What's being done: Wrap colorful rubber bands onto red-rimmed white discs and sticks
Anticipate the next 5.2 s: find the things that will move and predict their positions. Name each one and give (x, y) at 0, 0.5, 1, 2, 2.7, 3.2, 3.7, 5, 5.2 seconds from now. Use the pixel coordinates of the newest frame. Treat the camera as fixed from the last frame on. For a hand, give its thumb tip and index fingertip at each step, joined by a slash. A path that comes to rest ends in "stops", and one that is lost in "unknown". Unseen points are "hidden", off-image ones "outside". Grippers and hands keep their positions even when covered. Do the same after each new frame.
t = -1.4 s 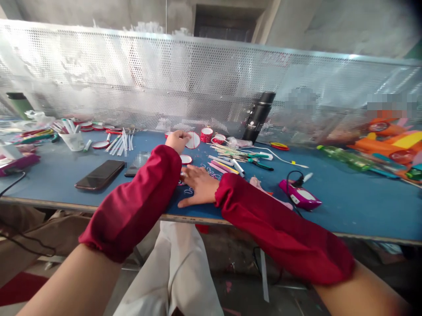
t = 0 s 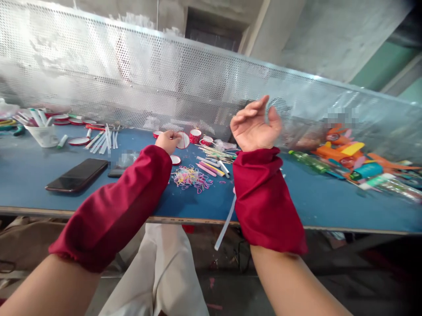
red-rimmed white disc: (183, 140) (187, 135) (173, 135) (173, 135) (179, 145) (182, 149) stops
left hand: (180, 139)/(179, 139) (192, 142)/(188, 137) (172, 136)/(170, 133) (171, 132)/(170, 133) (176, 146)/(175, 142) (179, 153)/(171, 143) stops
right hand: (249, 109)/(232, 101) (252, 100)/(237, 102) (188, 181)/(178, 180) (185, 168)/(175, 167) (196, 168)/(186, 168) (197, 161)/(196, 159) (199, 164)/(201, 164) (199, 172)/(198, 171) (199, 171)/(199, 171)

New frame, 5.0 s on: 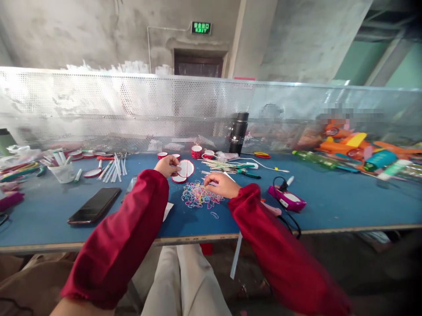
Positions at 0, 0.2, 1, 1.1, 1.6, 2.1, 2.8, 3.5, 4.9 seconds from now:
right hand: (206, 187)/(205, 187) (206, 187)/(206, 187) (206, 184)/(202, 180) (206, 182)/(202, 179) (208, 185)/(205, 183) (207, 194)/(207, 194) (213, 185)/(205, 182) (209, 183)/(204, 182) (222, 199)/(224, 200)

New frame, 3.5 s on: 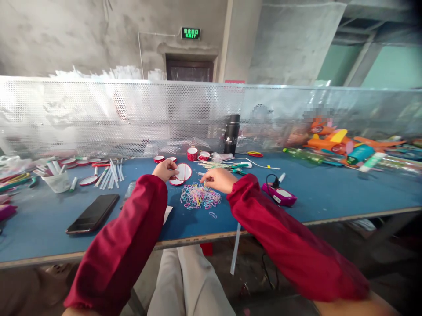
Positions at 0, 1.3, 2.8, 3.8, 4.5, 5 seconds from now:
left hand: (182, 173)/(175, 168) (181, 174)/(175, 169) (185, 172)/(185, 173) (181, 171)/(181, 169) stops
right hand: (206, 184)/(201, 183) (219, 198)/(221, 200) (189, 172)/(191, 173) (195, 192)/(192, 190) (198, 189)/(197, 188) (200, 195)/(201, 194)

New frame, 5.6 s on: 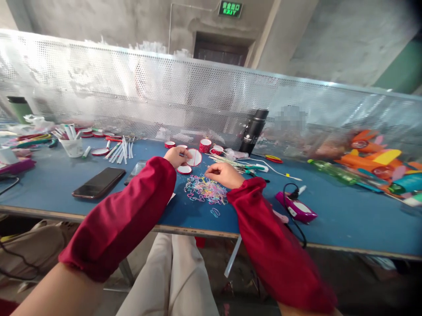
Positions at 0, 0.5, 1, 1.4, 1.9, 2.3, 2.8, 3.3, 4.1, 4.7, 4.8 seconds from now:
red-rimmed white disc: (194, 157) (193, 157) (194, 157) (195, 157) (185, 143) (190, 150) (191, 152) stops
left hand: (192, 161)/(191, 158) (189, 160)/(191, 159) (189, 161)/(190, 158) (190, 161)/(190, 158) (185, 148)/(181, 145) (188, 153)/(185, 150) (190, 155)/(186, 152) (190, 156)/(188, 153) (187, 157)/(189, 155) stops
right hand: (205, 175)/(205, 176) (206, 176)/(204, 174) (207, 182)/(203, 180) (201, 193)/(200, 191) (213, 190)/(213, 180) (206, 179)/(202, 173) (207, 172)/(205, 169) (208, 178)/(202, 176) (206, 172)/(207, 173) (201, 180)/(194, 179) (199, 182)/(194, 181)

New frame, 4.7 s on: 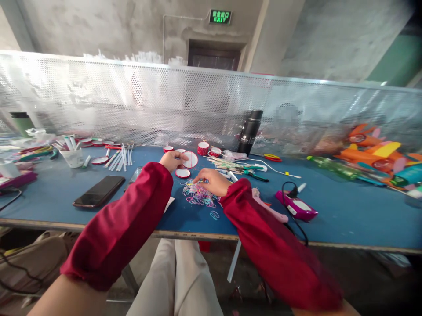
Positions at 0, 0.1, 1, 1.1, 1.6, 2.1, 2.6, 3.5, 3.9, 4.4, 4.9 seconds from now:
red-rimmed white disc: (190, 160) (190, 159) (190, 160) (190, 160) (193, 164) (199, 168) (196, 166) (195, 164) (199, 171) (200, 169) (204, 167)
left hand: (185, 163)/(187, 160) (186, 163)/(187, 160) (186, 163)/(187, 161) (186, 164)/(187, 161) (191, 168)/(193, 166) (198, 173)/(198, 171) (193, 167)/(193, 168) (192, 166)/(187, 160) (197, 171)/(192, 165) (198, 169)/(193, 161) (202, 168)/(193, 162)
right hand: (199, 183)/(193, 183) (198, 186)/(193, 185) (200, 178)/(198, 179) (200, 179)/(199, 179) (202, 168)/(201, 168) (198, 169)/(198, 169) (198, 168)/(199, 173) (193, 180)/(204, 152) (190, 182)/(197, 160) (190, 181)/(199, 161) (192, 180)/(202, 159)

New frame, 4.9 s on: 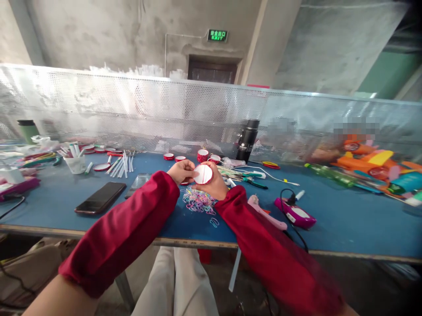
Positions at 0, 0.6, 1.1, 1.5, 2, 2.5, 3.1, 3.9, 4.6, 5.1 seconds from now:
red-rimmed white disc: (203, 174) (196, 165) (198, 171) (198, 171) (197, 170) (206, 165) (206, 165) (198, 173) stops
left hand: (202, 174)/(193, 168) (195, 166)/(185, 161) (195, 173)/(190, 162) (190, 168)/(192, 159) (187, 166)/(191, 158) (191, 176)/(197, 158) (193, 174)/(197, 159) (188, 166)/(190, 155) (190, 161)/(192, 159) (193, 162)/(190, 164)
right hand: (191, 186)/(202, 166) (203, 169)/(205, 166) (202, 170)/(199, 171) (202, 171)/(202, 173) (202, 171)/(201, 172) (208, 167)/(208, 167) (208, 168)/(207, 168) (200, 174)/(201, 174) (201, 172)/(202, 172) (203, 169)/(202, 164)

